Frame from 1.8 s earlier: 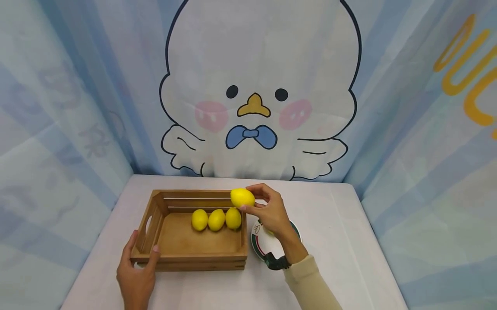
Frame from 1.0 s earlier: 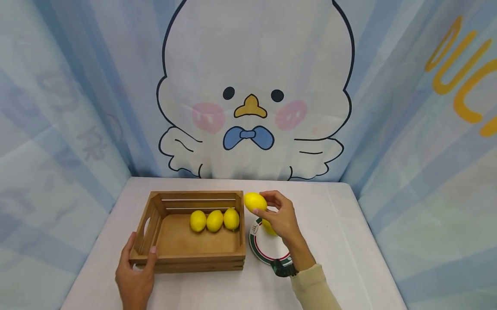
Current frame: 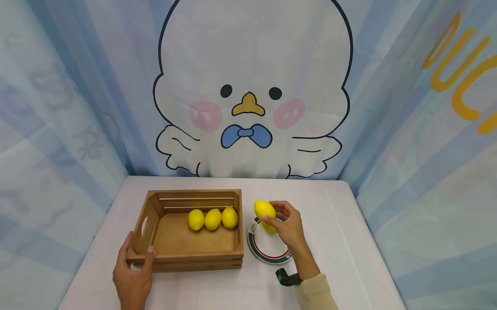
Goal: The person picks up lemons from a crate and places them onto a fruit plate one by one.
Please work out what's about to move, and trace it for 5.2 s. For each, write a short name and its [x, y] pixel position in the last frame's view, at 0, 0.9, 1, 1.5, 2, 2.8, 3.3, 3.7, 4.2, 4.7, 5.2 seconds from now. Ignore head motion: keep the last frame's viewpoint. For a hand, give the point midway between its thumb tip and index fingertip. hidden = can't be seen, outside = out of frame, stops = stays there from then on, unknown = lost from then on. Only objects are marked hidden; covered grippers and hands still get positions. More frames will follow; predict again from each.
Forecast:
yellow lemon: [265, 211] [268, 217] [268, 218] [269, 218] [271, 218] [275, 220] [278, 223] [279, 225] [278, 228] [274, 230] [273, 233]
right hand: [267, 209] [270, 216] [271, 216] [272, 217] [274, 217] [278, 219] [280, 220] [281, 223] [280, 226] [277, 228] [276, 229]

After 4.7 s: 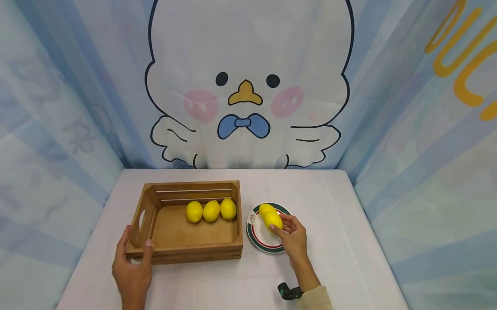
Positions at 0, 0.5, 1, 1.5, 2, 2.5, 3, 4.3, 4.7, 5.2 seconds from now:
yellow lemon: [273, 221] [272, 224] [270, 226] stops
right hand: [276, 219] [275, 220] [273, 224] stops

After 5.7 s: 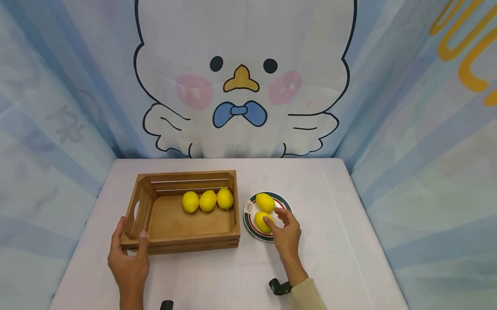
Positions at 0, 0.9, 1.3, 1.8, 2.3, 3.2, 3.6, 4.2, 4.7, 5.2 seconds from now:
right hand: [271, 212] [263, 193] [259, 189] [253, 185] [247, 182] [236, 182] [234, 184] [230, 188] [226, 188] [221, 187]

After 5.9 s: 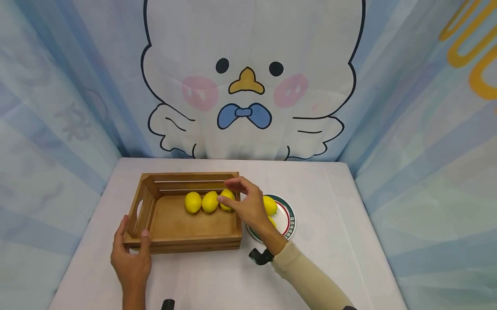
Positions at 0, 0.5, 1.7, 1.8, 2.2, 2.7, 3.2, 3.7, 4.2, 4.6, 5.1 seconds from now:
right hand: [223, 189] [225, 191] [214, 193] [213, 193] [211, 191] [207, 193] [204, 195] [203, 195] [198, 198] stops

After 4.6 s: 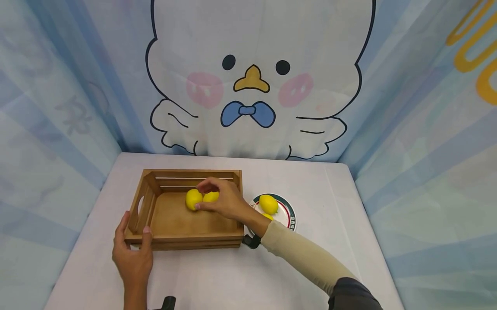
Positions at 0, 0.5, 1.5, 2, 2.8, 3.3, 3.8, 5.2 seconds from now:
right hand: [198, 196] [198, 197] [193, 200] [193, 204] [194, 204] [196, 217] [194, 215] [187, 195]

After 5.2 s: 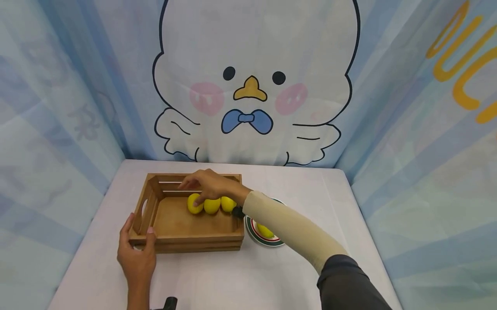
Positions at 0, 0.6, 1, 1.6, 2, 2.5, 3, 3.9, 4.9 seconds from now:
yellow lemon: [195, 204] [195, 204] [195, 204] [195, 204] [195, 204] [193, 204] [187, 206] [162, 217] [163, 224]
right hand: [189, 197] [189, 198] [190, 201] [193, 203] [192, 204] [191, 201] [188, 203] [166, 214] [166, 221]

